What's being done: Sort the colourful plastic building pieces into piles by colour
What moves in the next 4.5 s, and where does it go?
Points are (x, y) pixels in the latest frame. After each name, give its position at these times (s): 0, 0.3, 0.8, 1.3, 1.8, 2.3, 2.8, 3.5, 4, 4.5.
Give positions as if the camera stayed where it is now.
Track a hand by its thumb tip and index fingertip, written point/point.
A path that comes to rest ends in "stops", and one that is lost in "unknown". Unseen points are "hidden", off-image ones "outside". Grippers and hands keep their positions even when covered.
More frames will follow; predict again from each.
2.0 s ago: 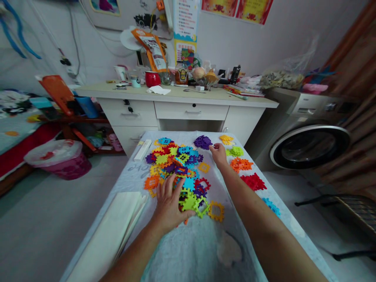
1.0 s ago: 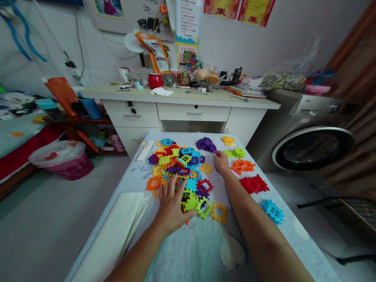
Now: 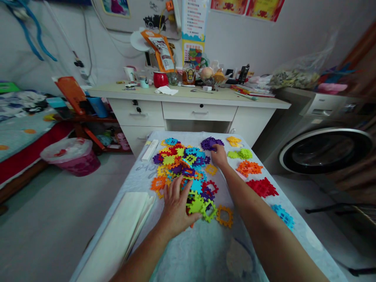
purple building piece: (206, 160) (203, 159) (213, 148) (214, 144) hidden hidden hidden hidden hidden hidden
solid blue square piece: hidden hidden hidden (201, 154) (201, 154) (201, 156) (216, 161) (285, 220) stops
left hand: (197, 213)/(192, 181) (198, 208)/(192, 180) (196, 208)/(191, 180) (197, 209)/(192, 181) (196, 208)/(191, 181) (196, 208)/(191, 180) (197, 204)/(191, 182) (193, 197)/(189, 183) stops
right hand: (213, 152)/(210, 147) (199, 162)/(199, 160) (213, 147)/(216, 146) (216, 140)/(219, 138) (207, 160)/(205, 156) (207, 161)/(202, 156) (223, 164)/(219, 163) (294, 218)/(285, 211) (246, 205)/(239, 197) (215, 210)/(212, 206)

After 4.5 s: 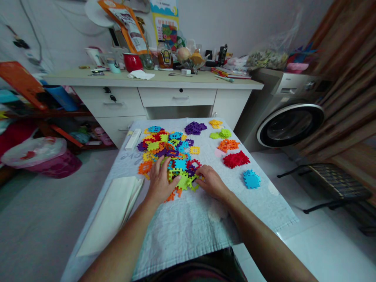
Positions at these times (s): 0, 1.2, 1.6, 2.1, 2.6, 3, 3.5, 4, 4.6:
lime green square frame piece: (193, 183) (219, 132) (222, 133) (225, 133) stops
red square frame piece: (194, 164) (194, 164) (194, 164) (195, 163) (215, 155) (243, 156) (240, 157) hidden hidden
purple square frame piece: hidden (192, 172) (192, 172) (192, 172) (192, 172) (192, 172) (192, 172) (194, 173) (209, 159)
right hand: (198, 181)/(195, 178) (218, 134)/(220, 131) (219, 139)/(217, 137) (204, 169)/(193, 159) (217, 161)/(213, 152) (243, 159)/(243, 152) (201, 180)/(198, 168) (194, 181)/(194, 176) (210, 166)/(210, 164)

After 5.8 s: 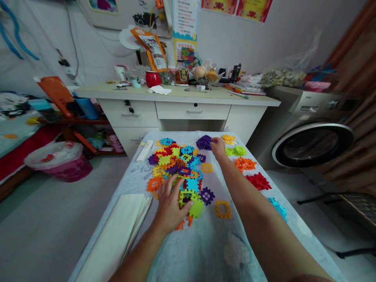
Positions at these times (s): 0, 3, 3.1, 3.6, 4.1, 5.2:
blue frame piece: hidden hidden hidden (197, 171) (199, 169) (274, 199)
right hand: (212, 144)/(210, 141) (240, 137)/(238, 137) (240, 137)/(238, 136) (205, 167)/(202, 167) (203, 174)/(202, 171) (280, 197)/(275, 195)

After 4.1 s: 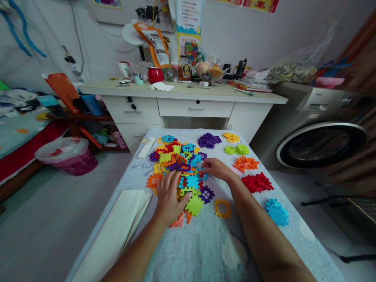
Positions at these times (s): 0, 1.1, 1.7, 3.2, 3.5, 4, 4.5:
blue frame piece: (199, 168) (275, 201) (277, 215) hidden hidden hidden hidden
solid blue square piece: (192, 182) (192, 182) (192, 182) (250, 203) (268, 213) (270, 214) hidden
yellow square frame piece: (222, 208) (222, 208) (222, 208) (222, 208) (222, 208) (222, 207) (230, 188)
left hand: (188, 192)/(181, 173) (189, 191)/(185, 176) (188, 192)/(183, 177) (191, 197)/(188, 181) (191, 196)/(188, 181) (190, 195)/(186, 180) (184, 190)/(183, 178)
right hand: (203, 172)/(202, 169) (282, 199)/(277, 197) (276, 219)/(269, 214) (250, 212)/(246, 192) (271, 222)/(266, 203) (228, 219)/(222, 203) (233, 190)/(234, 196)

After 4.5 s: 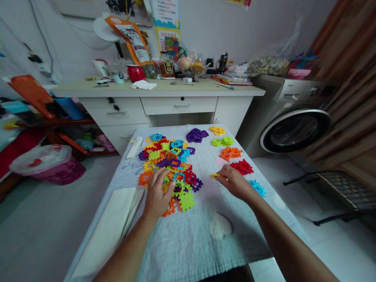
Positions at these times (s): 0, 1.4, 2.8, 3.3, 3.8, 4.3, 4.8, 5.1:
yellow square frame piece: (215, 175) (220, 130) (217, 130) hidden hidden hidden hidden hidden
purple building piece: (191, 150) (191, 150) (199, 134) (201, 134) (202, 133) hidden hidden hidden
left hand: (173, 182)/(171, 172) (174, 182)/(173, 171) (171, 179)/(167, 168) (169, 178)/(164, 169) (173, 181)/(164, 169) (174, 183)/(168, 171) stops
right hand: (217, 176)/(218, 182) (219, 121)/(220, 126) (200, 137)/(201, 136) unknown

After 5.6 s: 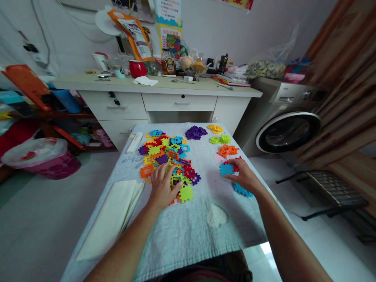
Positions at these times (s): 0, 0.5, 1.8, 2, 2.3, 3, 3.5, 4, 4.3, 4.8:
solid blue square piece: (226, 169) (251, 184) stops
purple ring piece: hidden hidden (195, 156) (198, 149) (200, 135) (196, 131) hidden hidden hidden hidden
left hand: (180, 181)/(176, 166) (179, 177)/(176, 165) (183, 194)/(174, 169) (180, 188)/(173, 165) (181, 188)/(173, 167) (173, 179)/(167, 166) (172, 183)/(172, 164) (160, 140)/(157, 137) (161, 133)/(156, 130) (165, 133)/(158, 128)
right hand: (225, 175)/(227, 164) (251, 190)/(253, 179) (200, 156)/(199, 158) (203, 149)/(203, 151) (203, 137)/(203, 137) (199, 134)/(196, 131) (187, 144)/(186, 142) (182, 143)/(182, 141) stops

